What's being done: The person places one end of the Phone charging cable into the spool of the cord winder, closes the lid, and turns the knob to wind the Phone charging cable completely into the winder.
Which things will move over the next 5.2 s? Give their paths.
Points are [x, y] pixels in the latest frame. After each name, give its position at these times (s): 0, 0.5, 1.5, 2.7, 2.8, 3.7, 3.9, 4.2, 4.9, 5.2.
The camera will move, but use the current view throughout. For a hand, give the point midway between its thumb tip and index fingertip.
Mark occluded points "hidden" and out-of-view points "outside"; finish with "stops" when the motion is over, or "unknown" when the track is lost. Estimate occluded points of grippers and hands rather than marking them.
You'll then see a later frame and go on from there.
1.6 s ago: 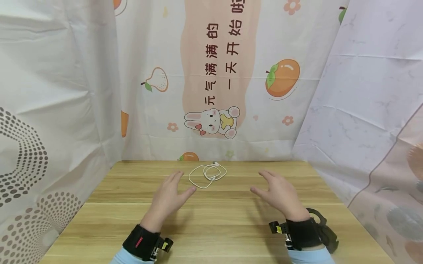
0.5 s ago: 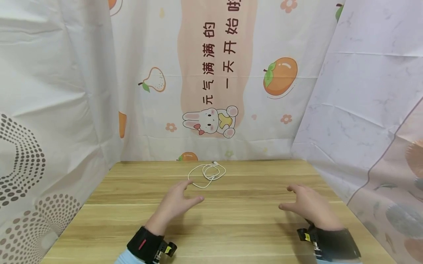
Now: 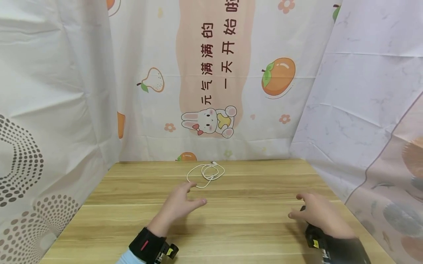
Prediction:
black cord winder: [312, 227] [312, 227] [312, 226] [311, 222] [310, 219] [292, 205] [284, 201] [273, 196] [246, 192] [230, 192]
left hand: [205, 193] [207, 194] [215, 203] [219, 204] [218, 203] [212, 197] [210, 196] [206, 195] [198, 193] [195, 193]
right hand: [298, 208] [305, 221] [314, 230] [314, 224] [315, 221] [295, 204] [287, 200] [277, 195] [248, 192] [233, 192]

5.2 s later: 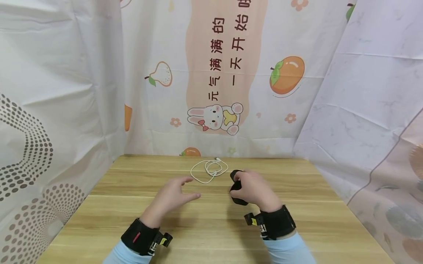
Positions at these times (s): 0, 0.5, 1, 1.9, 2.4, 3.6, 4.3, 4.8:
black cord winder: [237, 188] [226, 188] [218, 192] [213, 202] [213, 202] [217, 202] stops
left hand: [200, 188] [197, 187] [194, 191] [192, 199] [192, 199] [212, 192] [218, 205] [219, 209]
right hand: [238, 189] [226, 189] [219, 194] [212, 203] [211, 204] [225, 187] [226, 197] [226, 203]

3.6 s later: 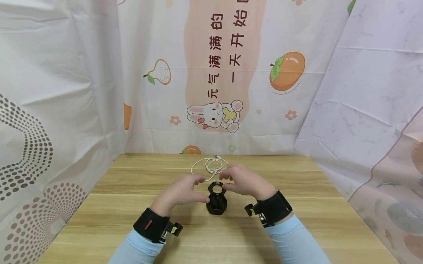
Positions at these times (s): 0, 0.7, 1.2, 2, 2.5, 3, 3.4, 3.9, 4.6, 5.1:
left hand: [212, 191] [218, 203] [219, 207] [218, 208] [218, 207] [218, 207] [218, 208] [218, 208] [216, 203] [213, 190]
right hand: [225, 185] [226, 195] [226, 201] [224, 203] [226, 202] [227, 205] [227, 207] [227, 208] [228, 202] [229, 188]

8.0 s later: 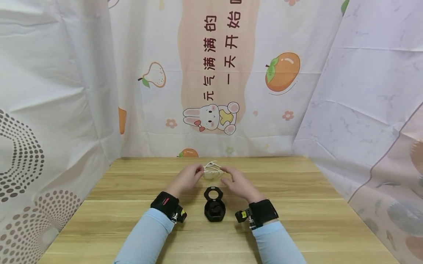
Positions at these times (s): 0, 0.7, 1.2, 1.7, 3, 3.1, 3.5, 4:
white phone charging cable: [212, 169] [215, 176] [215, 178] [218, 177] [198, 174] [200, 174] [197, 165] [186, 174]
left hand: [207, 173] [211, 171] [216, 174] [216, 172] [189, 161] [190, 160] [190, 157] [181, 174]
right hand: [224, 174] [221, 171] [219, 174] [227, 171] [234, 171] [235, 171] [239, 170] [241, 172]

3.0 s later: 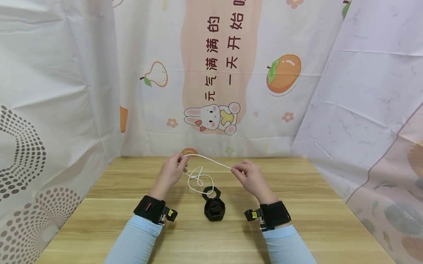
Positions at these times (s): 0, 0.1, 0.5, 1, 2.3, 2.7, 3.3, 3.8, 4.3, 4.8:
white phone charging cable: [200, 174] [201, 174] [199, 164] [188, 174] [198, 166] [195, 163] [194, 165] [193, 161] stops
left hand: [190, 161] [191, 159] [191, 157] [182, 173] [154, 173] [153, 165] [151, 170] [144, 164] [138, 164] [130, 164]
right hand: [235, 171] [236, 171] [240, 170] [242, 172] [272, 167] [273, 167] [275, 166] [278, 166] [288, 164] [302, 164]

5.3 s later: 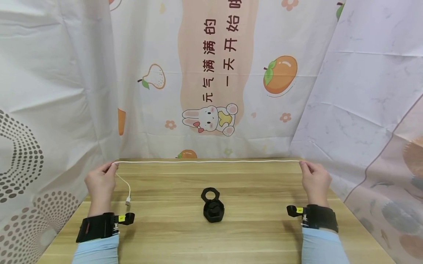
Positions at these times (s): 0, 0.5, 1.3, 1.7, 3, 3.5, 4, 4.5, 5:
white phone charging cable: [197, 161] [197, 162] [187, 197] [186, 201] [191, 206] [193, 206] [194, 197] [183, 207] [181, 188]
left hand: [117, 162] [114, 163] [127, 176] [131, 174] [206, 177] [211, 190] [205, 189] [191, 184] [182, 179]
right hand: [308, 162] [303, 162] [268, 162] [255, 165] [217, 185] [215, 191] [224, 186] [237, 179] [248, 174]

